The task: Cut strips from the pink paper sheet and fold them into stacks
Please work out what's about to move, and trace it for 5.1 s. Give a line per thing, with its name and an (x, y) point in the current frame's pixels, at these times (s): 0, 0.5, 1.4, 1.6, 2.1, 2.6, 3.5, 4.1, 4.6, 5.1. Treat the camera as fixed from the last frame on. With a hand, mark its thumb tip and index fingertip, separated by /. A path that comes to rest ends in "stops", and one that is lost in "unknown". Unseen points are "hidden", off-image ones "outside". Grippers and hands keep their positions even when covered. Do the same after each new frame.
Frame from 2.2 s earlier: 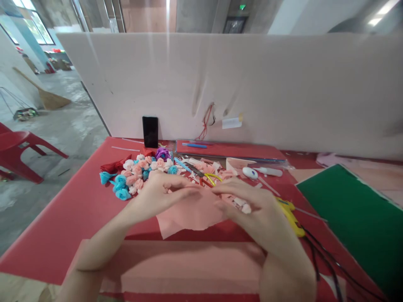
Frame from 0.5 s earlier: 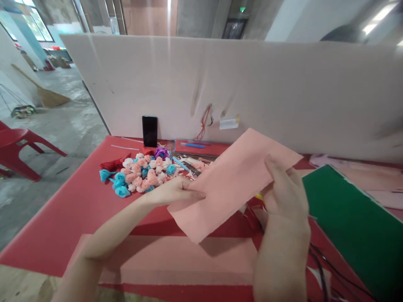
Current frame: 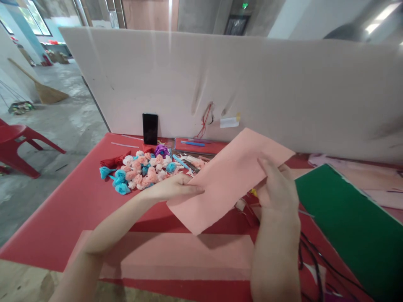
pink paper strip: (228, 179) (217, 183) (212, 195) (198, 198) (188, 218) (188, 218) (188, 213) (194, 207) (224, 181) (225, 182)
left hand: (205, 190)/(194, 201) (204, 190)/(185, 197) (205, 199)/(184, 201) (207, 197)/(196, 198) (198, 199)/(201, 202) (193, 194)/(194, 192) (193, 197)/(199, 202) (193, 186)/(197, 185) (203, 201)/(195, 202) (205, 202)/(198, 205)

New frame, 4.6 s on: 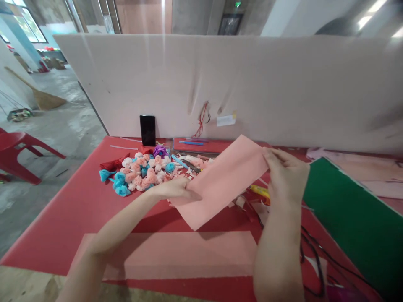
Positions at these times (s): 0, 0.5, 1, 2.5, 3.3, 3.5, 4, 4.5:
pink paper strip: (222, 179) (223, 180) (229, 181) (218, 188) (212, 201) (211, 195) (206, 198) (202, 195)
left hand: (202, 200)/(194, 201) (204, 200)/(197, 204) (206, 204)/(194, 208) (210, 208)/(212, 213) (194, 229)/(204, 250) (187, 217)/(203, 229) (199, 195)/(203, 203) (204, 197)/(208, 204)
right hand: (259, 148)/(260, 148) (261, 147)/(262, 149) (266, 146)/(267, 146) (242, 170)/(239, 165) (241, 159)/(236, 157) (243, 164)/(240, 159) (224, 191)/(211, 188) (211, 203)/(209, 192)

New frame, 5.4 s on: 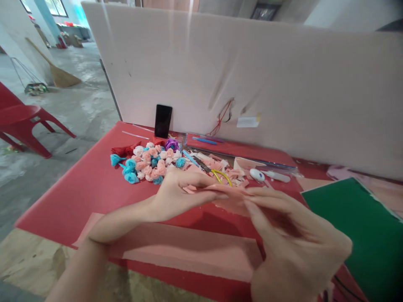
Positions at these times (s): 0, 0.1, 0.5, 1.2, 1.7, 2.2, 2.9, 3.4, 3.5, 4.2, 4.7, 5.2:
pink paper strip: (224, 195) (224, 196) (225, 200) (224, 202) (225, 199) (223, 200) (224, 202) (224, 204) (223, 204) (223, 210) (218, 221) (252, 197)
left hand: (222, 191)/(227, 195) (222, 191)/(226, 193) (220, 186)/(225, 192) (218, 177)/(210, 182) (216, 174)/(213, 173) (218, 174)/(211, 175) (217, 176)/(211, 175) (219, 177)/(209, 178) (219, 177)/(209, 179) (225, 192)/(219, 194) (227, 204)/(198, 201) (225, 205)/(197, 195)
right hand: (244, 199)/(245, 202) (244, 198)/(245, 202) (241, 195)/(244, 195) (242, 191)/(242, 190) (244, 190)/(247, 201) (247, 189)/(248, 202) (251, 188)/(250, 200) (256, 188)/(252, 201) (254, 187)/(252, 197) (240, 189)/(233, 194) (224, 191)/(220, 198) (280, 174)/(280, 171)

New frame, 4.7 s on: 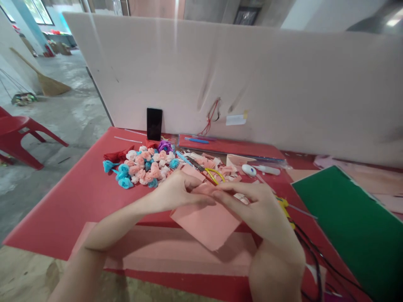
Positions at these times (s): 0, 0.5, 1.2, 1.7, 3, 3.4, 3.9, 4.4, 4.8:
pink paper strip: (208, 219) (238, 192) (246, 173) (241, 173) (235, 173) (224, 171) (205, 210) (211, 217) (222, 209)
left hand: (216, 201)/(189, 201) (214, 202)/(187, 195) (205, 166)/(187, 165) (207, 174)/(207, 174) (202, 173)/(194, 135) (198, 159)/(185, 177) (203, 193)/(197, 203) (208, 194)/(186, 201) (203, 192)/(196, 201)
right hand: (212, 189)/(209, 196) (262, 168)/(262, 165) (279, 161)/(272, 170) (274, 161)/(268, 168) (271, 159)/(264, 165) (255, 160)/(252, 161) (200, 178)/(198, 180) (206, 179)/(203, 185) (223, 169)/(220, 173)

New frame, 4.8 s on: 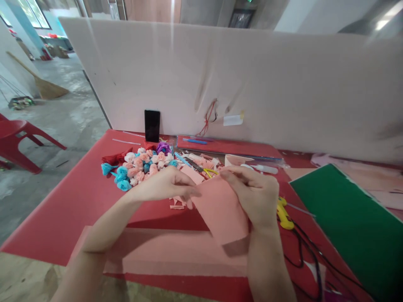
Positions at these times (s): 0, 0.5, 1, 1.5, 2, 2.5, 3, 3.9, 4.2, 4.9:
pink paper strip: (220, 210) (218, 199) (205, 201) (205, 202) (198, 191) (206, 193) (210, 181) (215, 193) (218, 197) (220, 207)
left hand: (201, 193)/(194, 202) (205, 169)/(208, 172) (206, 177)/(202, 189) (204, 177)/(184, 189) (199, 172)/(197, 184) (196, 166)/(197, 171) (204, 178)/(191, 187) (192, 171)/(200, 179) (186, 175)/(195, 186) (190, 186)/(190, 201)
right hand: (220, 169)/(217, 173) (236, 161)/(233, 165) (210, 174)/(207, 176) (226, 176)/(227, 179) (224, 172)/(222, 168) (221, 173)/(221, 173) (227, 174)/(218, 170) (235, 176)/(235, 181) (241, 183)/(239, 190) (244, 188)/(245, 208)

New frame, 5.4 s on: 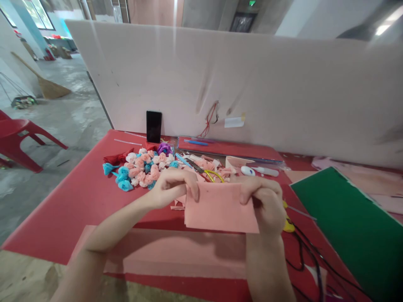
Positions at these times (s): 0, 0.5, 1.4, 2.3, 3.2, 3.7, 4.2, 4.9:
pink paper strip: (220, 207) (221, 210) (203, 223) (211, 225) (211, 200) (206, 219) (207, 219) (207, 222)
left hand: (195, 184)/(193, 201) (196, 184)/(193, 202) (211, 207)/(188, 208) (202, 212)/(192, 219) (204, 193)/(186, 200) (216, 198)/(190, 205) (218, 195)/(193, 208) (224, 200)/(192, 209)
right hand: (244, 186)/(245, 206) (249, 183)/(246, 208) (213, 195)/(222, 215) (201, 208)/(210, 223) (220, 172)/(217, 182) (211, 183)/(210, 195) (211, 182)/(212, 195) (206, 184)/(209, 193)

